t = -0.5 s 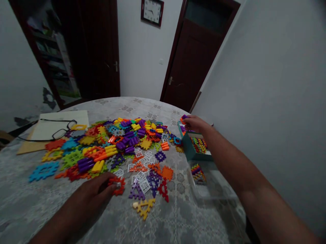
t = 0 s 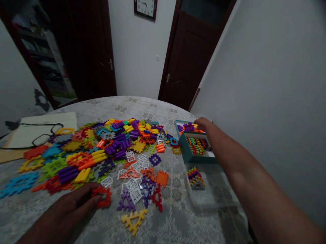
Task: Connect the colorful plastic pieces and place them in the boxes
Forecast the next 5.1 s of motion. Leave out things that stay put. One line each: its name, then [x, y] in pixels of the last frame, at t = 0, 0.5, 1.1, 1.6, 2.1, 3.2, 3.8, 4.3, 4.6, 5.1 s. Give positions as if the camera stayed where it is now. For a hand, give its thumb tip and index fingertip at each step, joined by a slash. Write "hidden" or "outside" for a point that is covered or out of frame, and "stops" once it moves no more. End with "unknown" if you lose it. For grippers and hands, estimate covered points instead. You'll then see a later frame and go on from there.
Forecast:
red-orange square frame piece: [103, 199] [103, 200] [104, 207] [105, 208] [105, 209] [105, 209] [105, 213] outside [97, 243] outside
orange triple-tube piece: [160, 148] [160, 148] [159, 153] [128, 157] hidden hidden hidden hidden hidden [117, 199]
purple triple-tube piece: [68, 174] [68, 174] [68, 174] [68, 174] [68, 174] [93, 168] [132, 168] [86, 183] [72, 205] [72, 205]
yellow triple-tube piece: [83, 175] [83, 175] [83, 175] [83, 175] [83, 175] [83, 175] [83, 175] [83, 175] [82, 185] [111, 174]

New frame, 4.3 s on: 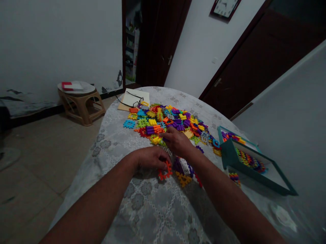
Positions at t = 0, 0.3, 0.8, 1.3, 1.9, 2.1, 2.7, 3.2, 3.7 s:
red-orange square frame piece: [165, 170] [166, 171] [166, 170] [167, 162] [169, 163] [168, 164] [168, 164] [168, 164] hidden
orange triple-tube piece: hidden hidden [181, 155] [194, 184] [192, 184] [192, 184] [196, 185] [198, 186] [198, 178]
purple triple-tube piece: [164, 136] [155, 144] [155, 144] [157, 144] [159, 144] [160, 143] [156, 143] [175, 158] [182, 169]
yellow triple-tube piece: [156, 140] [154, 138] [173, 139] [197, 148] [200, 175] [200, 175] [198, 190] [201, 187] [204, 184]
left hand: [165, 171]/[171, 171] [165, 172]/[168, 172] [166, 173]/[169, 171] [171, 163]/[167, 164] [170, 159]/[171, 156] [165, 147]/[165, 145] [155, 146]/[157, 144] [175, 161]/[178, 159] [180, 173]/[180, 167]
right hand: [165, 140]/[159, 137] [158, 144]/[154, 142] [171, 142]/[170, 137] [196, 147]/[196, 145] [192, 189]/[190, 183] [189, 188]/[188, 181] [194, 185]/[193, 181] [196, 186]/[193, 181] [195, 178]/[192, 168]

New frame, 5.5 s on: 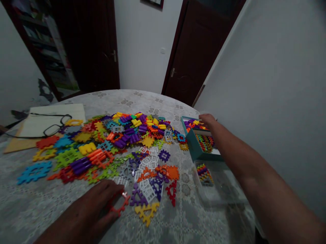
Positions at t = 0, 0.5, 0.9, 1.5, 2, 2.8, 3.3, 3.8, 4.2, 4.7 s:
red-orange square frame piece: [119, 203] [123, 193] [123, 199] [130, 197] [132, 196] [130, 197] [130, 198] [127, 198] [129, 198] [131, 195]
solid orange square piece: [173, 173] [173, 173] [173, 173] [173, 173] [173, 173] [173, 173] [173, 173] [167, 166] [166, 174] [177, 171]
yellow triangle piece: [147, 212] [149, 213] [149, 187] [151, 180] stops
light purple triangle piece: [138, 197] [138, 197] [136, 180] stops
white lattice square piece: [148, 190] [150, 191] [150, 182] [152, 172] stops
left hand: [120, 207]/[125, 191] [123, 204]/[121, 193] [120, 202]/[119, 198] [127, 200]/[129, 196] [129, 200]/[130, 196] [127, 199]/[132, 196] [128, 198]/[128, 199] [124, 200]/[122, 205] [126, 198]/[128, 200] [129, 196]/[129, 195]
right hand: [196, 111]/[197, 110] [157, 213]/[152, 188] [150, 196]/[149, 175] [179, 175]/[167, 164] [171, 179]/[172, 175] [174, 187]/[170, 187] [168, 173]/[165, 169] [173, 161]/[173, 152] [172, 165]/[173, 161] [174, 163]/[173, 159]

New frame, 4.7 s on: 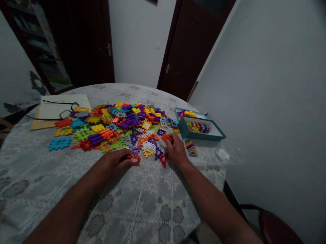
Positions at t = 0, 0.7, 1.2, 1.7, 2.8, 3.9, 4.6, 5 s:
solid orange square piece: [167, 138] [138, 156] [134, 160] [131, 162] stops
dark purple square piece: [161, 132] [161, 132] [161, 132] [161, 132] [160, 135] hidden [139, 153] [135, 155]
solid yellow square piece: [146, 125] [146, 125] [146, 125] [146, 125] [146, 125] [147, 125] [138, 156] [134, 158]
right hand: [166, 141]/[165, 138] [143, 161]/[137, 155] [143, 163]/[134, 158] [155, 144]/[150, 140] [160, 134]/[159, 133] [149, 127]/[152, 122] [142, 154]/[141, 154] [140, 159]/[135, 159]

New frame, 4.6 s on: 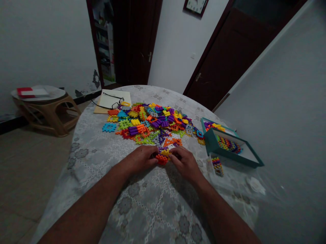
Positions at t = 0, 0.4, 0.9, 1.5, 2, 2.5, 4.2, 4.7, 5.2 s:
dark purple square piece: [167, 152] [163, 153] [164, 153] [162, 150] [160, 154] [161, 155] hidden hidden hidden
left hand: [158, 161]/[158, 161] [159, 160]/[161, 158] [160, 160]/[162, 157] [159, 162]/[163, 149] [160, 161]/[159, 157] [159, 160]/[161, 156] [158, 159]/[157, 155] [158, 159]/[157, 155] [159, 159]/[160, 157]
right hand: [170, 154]/[168, 154] [168, 158]/[163, 157] [162, 161]/[160, 156] [163, 161]/[163, 148] [161, 162]/[159, 153] [160, 161]/[160, 157] unknown

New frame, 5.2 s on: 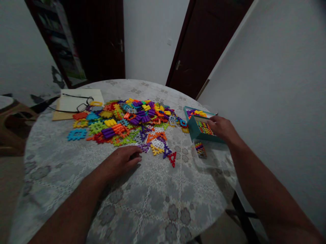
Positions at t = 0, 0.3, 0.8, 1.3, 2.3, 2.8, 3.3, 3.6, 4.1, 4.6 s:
red triangle piece: [173, 159] [172, 156] [171, 170] [154, 164] [158, 153] [149, 148] [154, 153] [155, 157] [157, 161] [153, 164]
dark purple triangle piece: [167, 152] [167, 152] [167, 152] [167, 152] [162, 159] [160, 162] [160, 159] [155, 169] [158, 165] [155, 165]
left hand: [141, 158]/[142, 155] [141, 158]/[142, 156] [145, 166]/[146, 157] [155, 167]/[154, 169] [156, 157]/[158, 151] [153, 151]/[146, 143] [153, 152]/[147, 152] [155, 157]/[150, 156] [158, 166]/[158, 166] [155, 170]/[160, 164]
right hand: [208, 122]/[208, 124] [172, 159]/[169, 151] [170, 172]/[175, 171] [156, 164]/[156, 163] [165, 162]/[161, 158] [166, 165]/[161, 162] [164, 165]/[159, 159] [160, 168]/[156, 166] [161, 165]/[158, 166] [160, 163]/[160, 164]

